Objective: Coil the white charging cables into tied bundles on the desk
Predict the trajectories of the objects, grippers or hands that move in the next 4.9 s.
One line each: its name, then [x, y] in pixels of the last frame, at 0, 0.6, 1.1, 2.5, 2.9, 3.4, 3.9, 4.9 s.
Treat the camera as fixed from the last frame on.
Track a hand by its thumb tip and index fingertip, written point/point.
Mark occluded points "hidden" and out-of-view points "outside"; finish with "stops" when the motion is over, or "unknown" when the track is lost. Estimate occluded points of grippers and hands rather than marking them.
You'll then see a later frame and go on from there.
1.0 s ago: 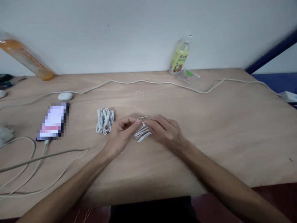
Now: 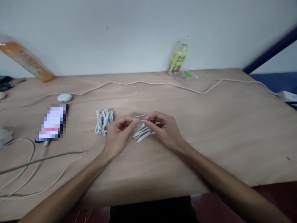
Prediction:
white USB charging cable: [143, 132] [143, 131] [143, 131] [139, 121] [136, 125] [138, 126] stops
left hand: [140, 120]/[139, 124] [142, 123]/[142, 125] [141, 122]/[141, 124] [142, 122]/[138, 117] [135, 115]/[136, 111] [139, 119]/[141, 110] [134, 115]/[139, 110] [138, 118]/[146, 117]
right hand: [142, 121]/[144, 123] [145, 117]/[149, 124] [145, 119]/[148, 124] [143, 119]/[141, 127] [145, 117]/[145, 117] [148, 116]/[147, 114] [148, 116]/[145, 119] [144, 120]/[143, 128]

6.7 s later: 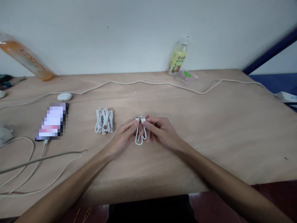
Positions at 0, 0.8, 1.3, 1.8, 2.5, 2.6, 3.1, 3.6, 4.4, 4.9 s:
left hand: [141, 121]/[151, 118] [140, 121]/[150, 118] [140, 121]/[151, 118] [140, 121]/[151, 120] [140, 121]/[150, 122] [140, 121]/[150, 122] [140, 121]/[151, 119] [140, 121]/[151, 122] [141, 122]/[148, 130] [140, 122]/[150, 127]

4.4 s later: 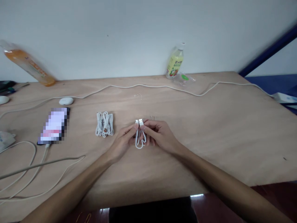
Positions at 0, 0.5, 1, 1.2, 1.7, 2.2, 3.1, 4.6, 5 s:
left hand: [141, 124]/[147, 132] [140, 124]/[149, 129] [139, 124]/[150, 127] [140, 123]/[150, 128] [140, 123]/[150, 126] [140, 124]/[149, 129] [140, 124]/[149, 129] [138, 120]/[144, 123] [139, 121]/[142, 126]
right hand: [138, 127]/[142, 137] [138, 127]/[142, 137] [138, 127]/[142, 137] [138, 127]/[142, 137] [139, 127]/[141, 136] [139, 127]/[142, 136] [139, 126]/[141, 136] [145, 120]/[141, 131] [146, 119]/[137, 128]

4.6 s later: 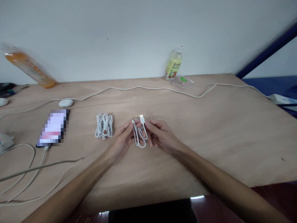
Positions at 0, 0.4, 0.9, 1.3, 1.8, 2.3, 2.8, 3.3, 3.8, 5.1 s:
left hand: [137, 122]/[144, 124] [139, 123]/[142, 128] [139, 124]/[144, 127] [140, 125]/[146, 126] [141, 126]/[142, 128] [142, 126]/[141, 130] [142, 126]/[142, 129] [143, 126]/[143, 127] [143, 127]/[144, 127] [145, 128]/[145, 125]
right hand: [144, 122]/[140, 133] [146, 121]/[137, 130] [145, 122]/[145, 130] [145, 122]/[146, 127] [143, 125]/[137, 127] [141, 126]/[142, 131] [139, 127]/[144, 134] stops

